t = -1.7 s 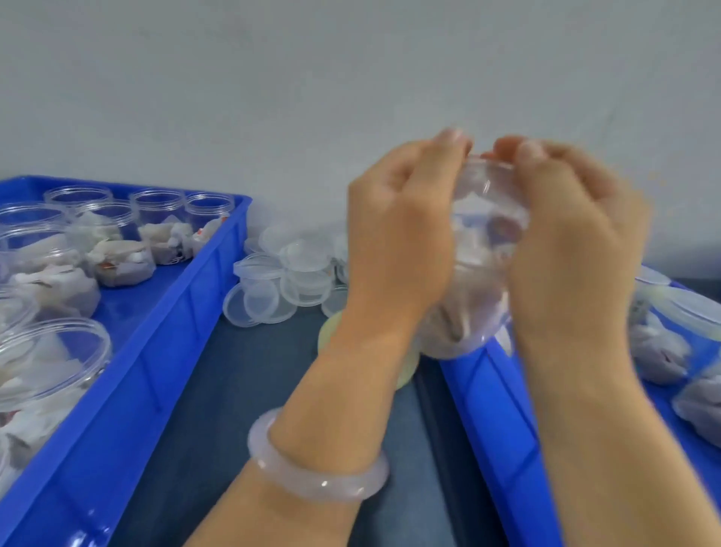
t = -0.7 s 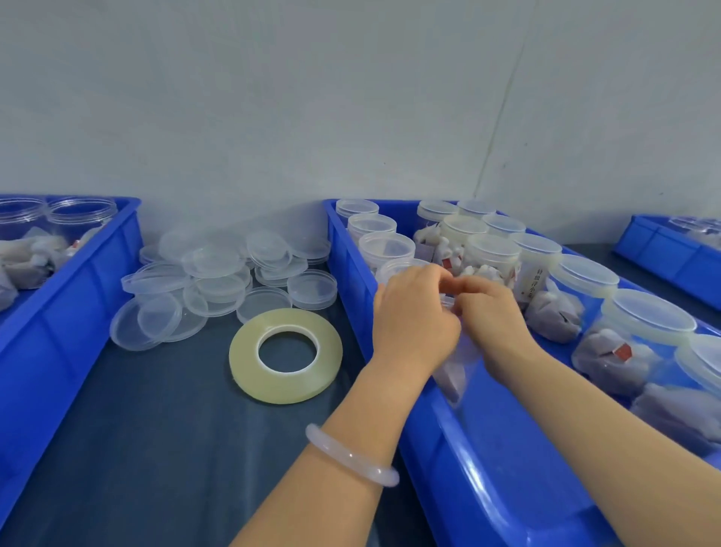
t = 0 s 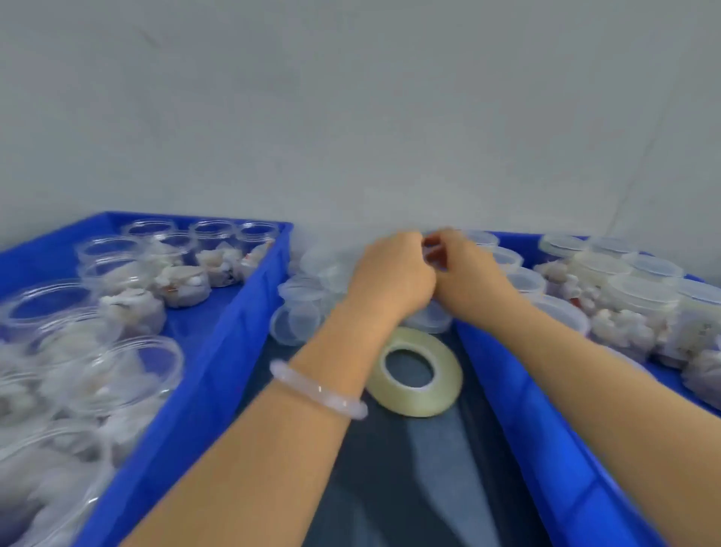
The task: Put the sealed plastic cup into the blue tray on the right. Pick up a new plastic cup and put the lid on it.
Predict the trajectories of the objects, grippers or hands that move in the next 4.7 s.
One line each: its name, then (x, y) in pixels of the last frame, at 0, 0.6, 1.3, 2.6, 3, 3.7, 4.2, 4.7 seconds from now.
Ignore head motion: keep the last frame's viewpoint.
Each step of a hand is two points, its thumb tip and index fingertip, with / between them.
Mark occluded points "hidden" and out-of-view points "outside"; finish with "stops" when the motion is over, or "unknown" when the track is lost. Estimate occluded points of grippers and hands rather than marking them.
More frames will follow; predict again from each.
clear plastic cup of tea bags: (122, 400) (62, 415) (282, 320) (299, 351) (310, 356) (309, 366) stops
translucent round plastic lid: (333, 278) (333, 278) hidden (368, 275) (329, 315) (321, 321) (319, 325) (321, 327)
left hand: (415, 262)/(422, 245) (117, 362)/(151, 360) (291, 238)/(297, 246) (282, 324)/(310, 308) (286, 320)/(312, 306) (276, 320)/(315, 314) stops
right hand: (419, 261)/(416, 243) (124, 352)/(170, 353) (325, 256)/(301, 242) (387, 265)/(374, 275) (346, 299)/(324, 285) (285, 345)/(282, 305) (285, 348)/(280, 307) (295, 355)/(290, 294)

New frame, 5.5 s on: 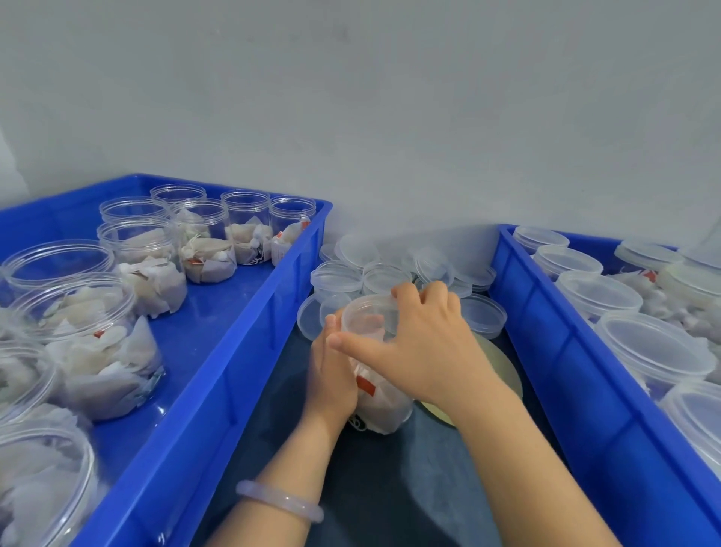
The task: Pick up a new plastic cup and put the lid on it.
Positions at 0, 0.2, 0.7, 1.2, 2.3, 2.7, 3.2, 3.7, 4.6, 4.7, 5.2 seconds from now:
clear plastic cup of tea bags: (377, 377) (378, 379) (380, 381) (384, 378) (390, 377) (378, 381) (377, 381) (382, 371) (385, 355) stops
yellowish roll of clear tape: (467, 378) (467, 378) (467, 378) (467, 378) (467, 378) (467, 378) (467, 378) (467, 378) (487, 399) (486, 402) (470, 381)
left hand: (326, 310)/(376, 313) (328, 311)/(374, 311) (340, 313)/(371, 318) (330, 313)/(383, 313) (327, 314)/(384, 316) (358, 361)/(349, 335) (355, 348)/(353, 331) (322, 316)/(374, 321) (429, 380)/(431, 352) (418, 383)/(419, 350) (444, 395)/(442, 364)
right hand: (327, 337)/(384, 294) (356, 356)/(355, 290) (351, 362)/(343, 287) (334, 361)/(365, 282) (329, 331)/(355, 287) (325, 325)/(353, 290) (325, 325)/(356, 293) (416, 296)/(405, 291) (430, 394)/(451, 414) (422, 390)/(468, 427) (478, 362)/(448, 396)

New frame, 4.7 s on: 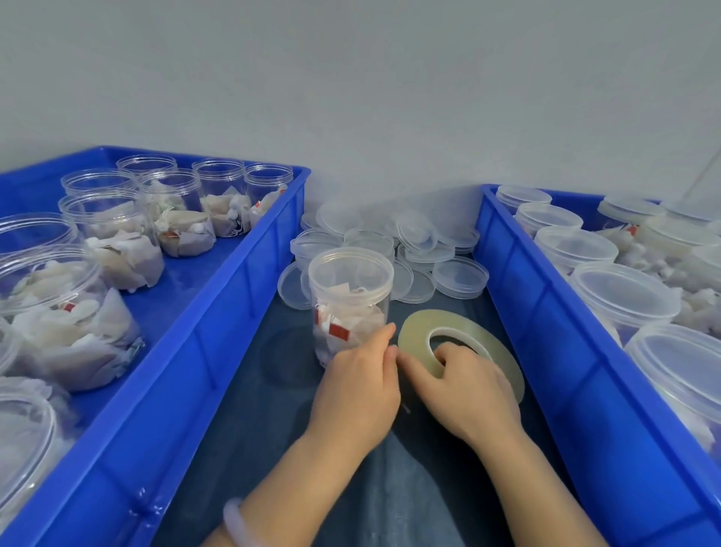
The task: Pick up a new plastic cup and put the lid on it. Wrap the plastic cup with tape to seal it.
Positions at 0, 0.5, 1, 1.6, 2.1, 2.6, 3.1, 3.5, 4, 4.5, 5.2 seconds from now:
clear plastic cup of tea bags: (350, 311) (350, 311) (350, 311) (350, 311) (350, 311) (350, 311) (350, 311) (350, 311) (332, 319) (322, 322) (323, 328)
translucent round plastic lid: (350, 273) (350, 273) (350, 273) (350, 273) (350, 273) (350, 273) (350, 273) (350, 273) (336, 273) (331, 281) (333, 282)
yellowish roll of clear tape: (461, 356) (444, 337) (443, 335) (440, 335) (441, 335) (434, 329) (431, 326) (430, 321) (424, 322) (409, 332) (405, 329)
left hand: (394, 341)/(396, 310) (419, 351)/(416, 321) (402, 339)/(414, 340) (394, 334)/(408, 336) (410, 346)/(409, 347) (393, 336)/(398, 346) (393, 330)/(391, 336) (388, 317)/(391, 315) (345, 304)/(329, 264) (369, 322)/(310, 260) (380, 339)/(314, 263)
right hand: (399, 348)/(444, 380) (451, 317)/(425, 353) (447, 318)/(426, 346) (437, 321)/(423, 364) (437, 322)/(437, 377) (406, 340)/(403, 334) (411, 341)/(401, 332) (413, 334)/(408, 336) (402, 327)/(390, 324) (369, 311)/(373, 323) (363, 314)/(366, 322)

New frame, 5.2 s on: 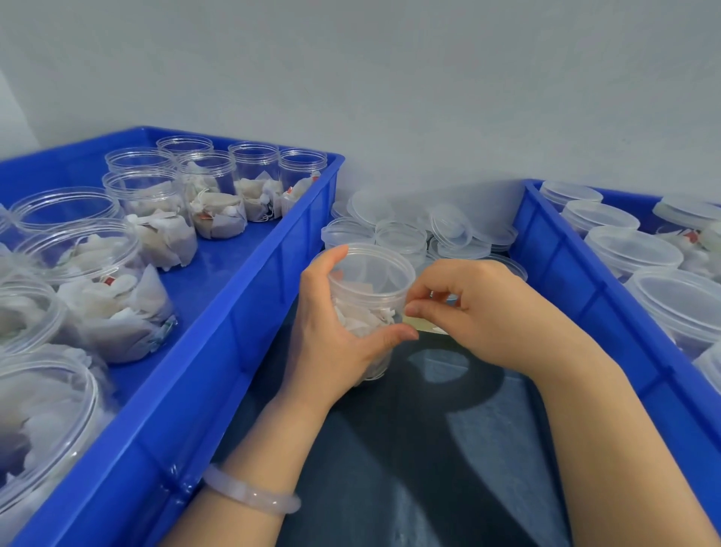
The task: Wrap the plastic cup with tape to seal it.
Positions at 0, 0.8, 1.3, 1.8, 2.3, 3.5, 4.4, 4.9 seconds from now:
clear plastic cup of tea bags: (366, 317) (367, 321) (371, 342) (392, 358) (395, 367) (378, 350) (391, 373) (400, 377)
translucent round plastic lid: (372, 271) (370, 275) (367, 275) (388, 283) (393, 292) (372, 281) (393, 294) (397, 297)
yellowish roll of clear tape: (448, 325) (464, 309) (475, 299) (500, 316) (509, 335) (498, 336) (509, 324) (506, 352)
left hand: (419, 334)/(353, 249) (406, 309)/(353, 256) (372, 293)/(353, 255) (390, 298)/(378, 265) (380, 290)/(384, 260) (394, 293)/(361, 254) (397, 303)/(399, 278) (402, 307)/(398, 272)
right hand: (401, 306)/(404, 315) (395, 300)/(428, 304) (425, 287)/(424, 278) (446, 294)/(432, 275) (438, 306)/(427, 282) (435, 332)/(406, 259) (459, 302)/(443, 254) (454, 307)/(437, 270)

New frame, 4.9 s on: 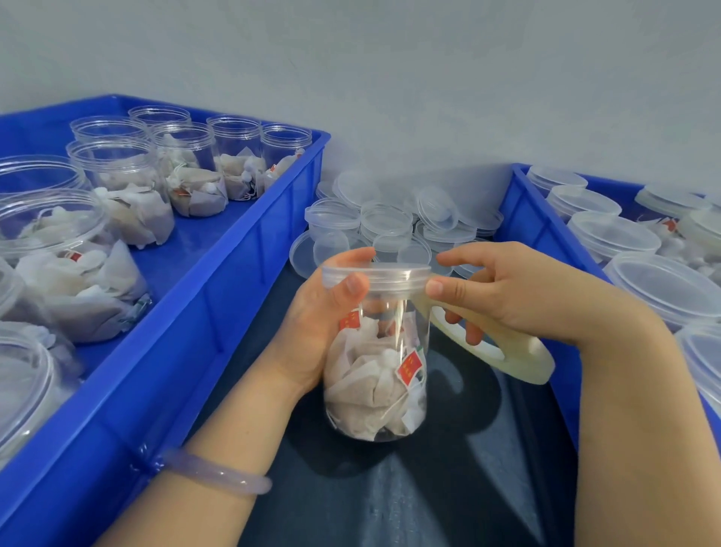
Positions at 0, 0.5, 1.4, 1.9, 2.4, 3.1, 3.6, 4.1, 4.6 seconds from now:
clear plastic cup of tea bags: (376, 355) (359, 326) (353, 337) (363, 362) (371, 338) (348, 330) (356, 345) (349, 331) (342, 334)
translucent round plastic lid: (377, 276) (371, 260) (355, 264) (378, 287) (388, 275) (346, 260) (357, 268) (361, 275) (373, 267)
yellowish roll of clear tape: (484, 333) (473, 323) (475, 294) (499, 326) (502, 329) (474, 312) (479, 316) (470, 320) (443, 310)
left hand: (378, 284)/(379, 252) (393, 287)/(356, 242) (378, 278)/(374, 270) (384, 294)/(402, 287) (402, 309)/(375, 259) (364, 283)/(344, 242) (371, 281)/(364, 251) (394, 326)/(358, 229) (435, 318)/(370, 239)
right hand: (432, 286)/(419, 251) (403, 272)/(411, 253) (418, 278)/(410, 250) (428, 320)/(411, 262) (424, 318)/(411, 265) (411, 302)/(389, 241) (412, 292)/(397, 247) (397, 316)/(396, 257) (395, 307)/(392, 259)

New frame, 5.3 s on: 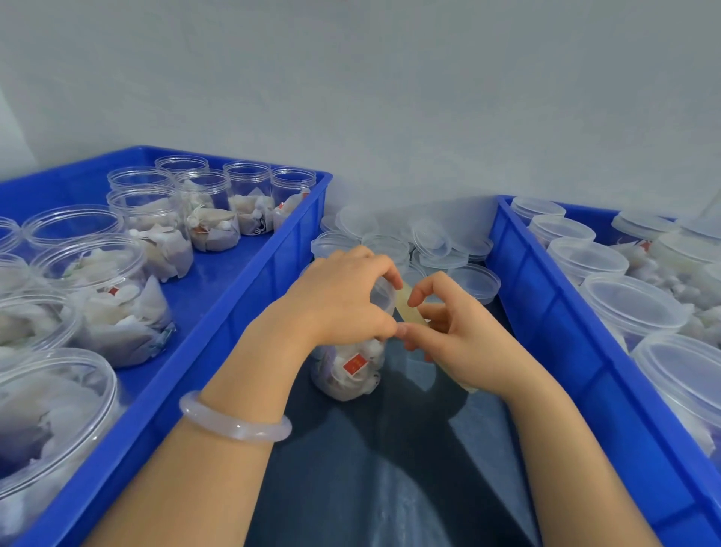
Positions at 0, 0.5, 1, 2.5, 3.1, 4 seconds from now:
clear plastic cup of tea bags: (349, 344) (353, 346) (361, 362) (363, 354) (371, 332) (364, 314)
translucent round plastic lid: (377, 292) (384, 291) hidden hidden hidden (358, 271)
yellowish roll of clear tape: (436, 336) (438, 334) (436, 340) (453, 339) (458, 345) (465, 368)
left hand: (395, 328)/(406, 286) (400, 324)/(410, 297) (401, 306)/(404, 310) (400, 292)/(413, 270) (393, 319)/(407, 288) (338, 229)/(328, 203)
right hand: (391, 328)/(408, 311) (396, 323)/(396, 316) (415, 330)/(401, 322) (408, 322)/(402, 329) (412, 321)/(403, 320) (394, 366)/(393, 338)

